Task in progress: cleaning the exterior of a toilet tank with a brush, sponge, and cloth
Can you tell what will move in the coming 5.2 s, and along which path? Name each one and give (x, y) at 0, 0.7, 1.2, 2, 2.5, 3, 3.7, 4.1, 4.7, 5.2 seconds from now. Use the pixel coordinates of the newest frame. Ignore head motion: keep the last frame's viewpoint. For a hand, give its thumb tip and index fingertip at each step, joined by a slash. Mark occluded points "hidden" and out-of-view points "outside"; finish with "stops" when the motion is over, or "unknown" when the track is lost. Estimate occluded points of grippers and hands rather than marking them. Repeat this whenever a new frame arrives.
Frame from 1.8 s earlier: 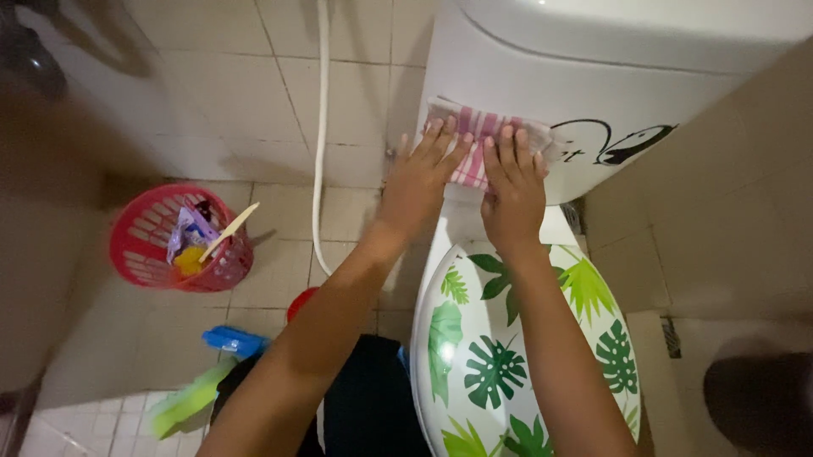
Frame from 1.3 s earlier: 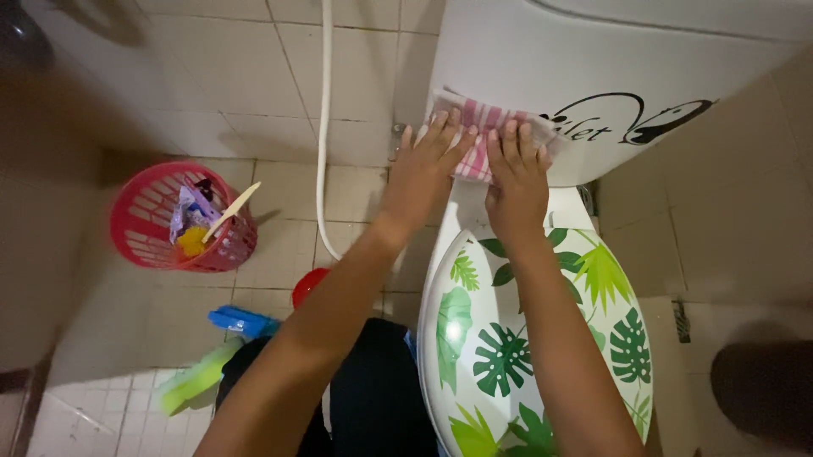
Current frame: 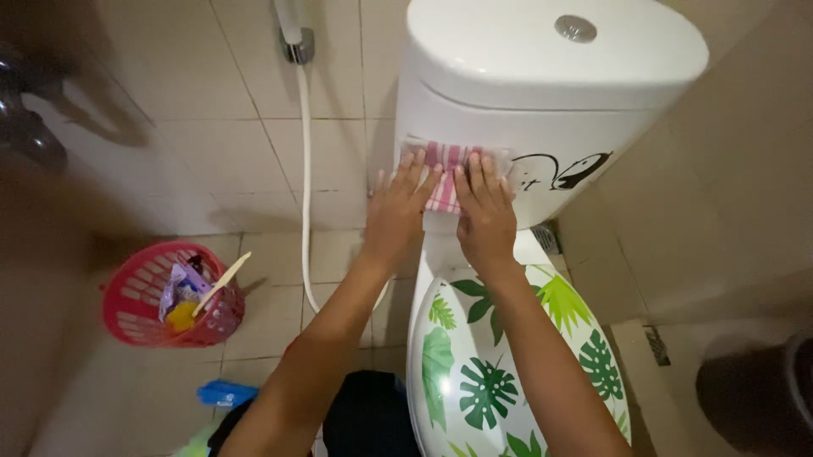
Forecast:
pink and white striped cloth: (452, 175) (444, 192) (478, 146) (450, 205) (498, 144) (514, 131) (527, 82) (550, 68) (578, 71) (568, 83)
left hand: (418, 201)/(439, 165) (413, 221)/(428, 185) (438, 171)/(459, 136) (420, 233)/(438, 203) (459, 183)/(485, 141) (472, 163)/(502, 126) (485, 128)/(516, 78) (506, 112)/(539, 56) (542, 128)/(533, 34) (533, 124)/(520, 31)
right hand: (473, 206)/(459, 167) (460, 224)/(445, 188) (494, 185)/(476, 139) (468, 235)/(454, 204) (523, 185)/(509, 138) (535, 173)/(524, 123) (543, 131)/(536, 70) (562, 109)/(562, 49) (579, 111)/(590, 49) (570, 125)/(579, 59)

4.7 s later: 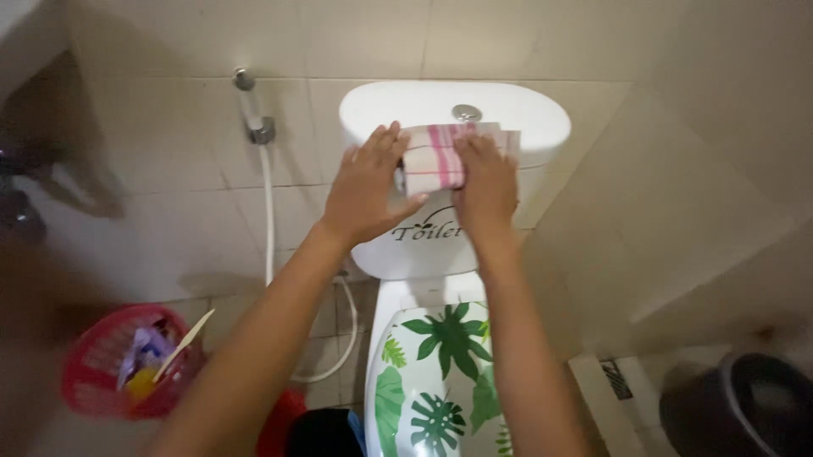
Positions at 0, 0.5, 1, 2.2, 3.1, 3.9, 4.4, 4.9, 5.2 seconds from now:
pink and white striped cloth: (453, 156) (449, 165) (470, 178) (470, 226) (504, 193) (451, 209) (417, 203) (388, 266) (385, 278)
left hand: (425, 199)/(406, 134) (420, 196)/(397, 132) (413, 200)/(395, 133) (410, 243)/(430, 196) (403, 241)/(426, 197) (391, 266)/(401, 216) (369, 265)/(364, 208) (350, 308)/(354, 263) (349, 319)/(354, 276)
right hand: (462, 185)/(456, 141) (459, 195)/(451, 148) (481, 205)/(471, 158) (475, 250)/(468, 205) (506, 210)/(507, 173) (459, 229)/(442, 190) (418, 234)/(409, 189) (390, 291)/(373, 257) (388, 301)/(371, 268)

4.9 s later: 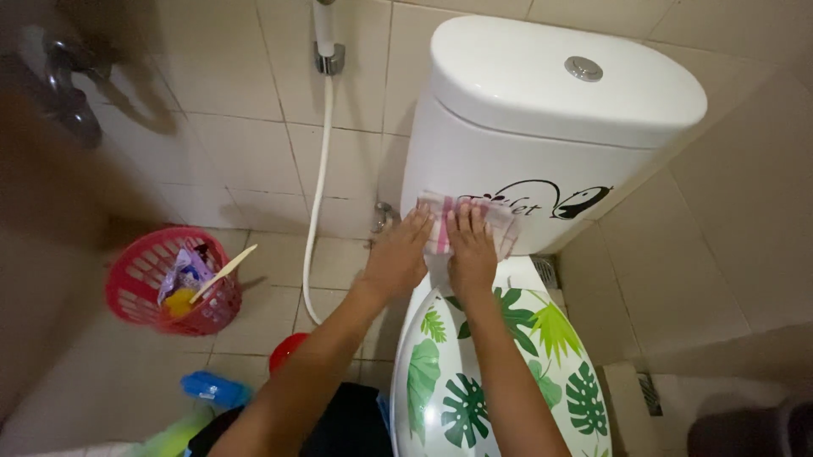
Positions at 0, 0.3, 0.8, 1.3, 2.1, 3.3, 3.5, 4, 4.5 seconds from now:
pink and white striped cloth: (466, 223) (460, 235) (492, 186) (507, 158) (490, 203) (506, 172) (495, 190) (480, 191) (473, 206)
left hand: (420, 260)/(431, 215) (417, 271)/(428, 228) (447, 220)/(459, 170) (461, 194)/(478, 143) (441, 230)/(464, 192) (444, 197)/(471, 160) (443, 210)/(463, 177) (424, 220)/(447, 186) (423, 234)/(440, 195)
right hand: (462, 249)/(451, 212) (458, 259)/(448, 223) (484, 215)/(474, 174) (504, 188)/(493, 147) (490, 226)/(475, 196) (505, 210)/(506, 163) (496, 224)/(500, 172) (476, 230)/(473, 183) (470, 235)/(460, 197)

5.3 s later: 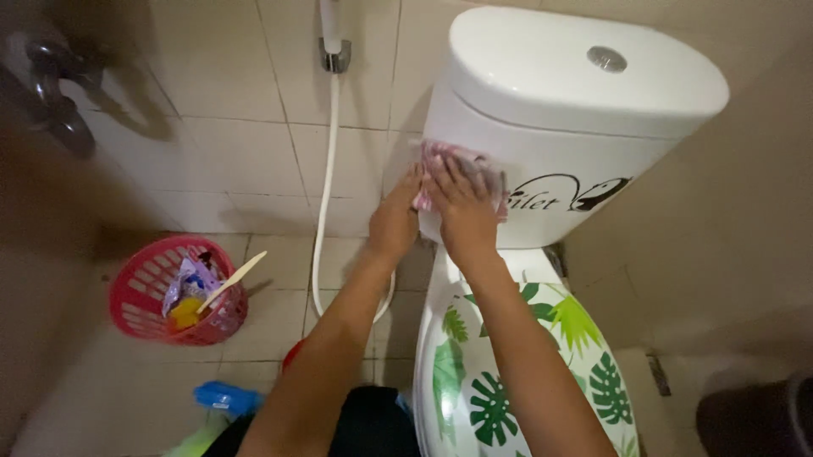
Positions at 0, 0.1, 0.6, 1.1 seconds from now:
pink and white striped cloth: (459, 179) (450, 200) (517, 175) (497, 213)
left hand: (408, 202)/(420, 168) (407, 223)/(414, 190) (458, 207)/(477, 174) (449, 234)/(478, 204)
right hand: (450, 199)/(427, 171) (437, 217)/(424, 194) (513, 207)/(495, 175) (507, 247)/(492, 207)

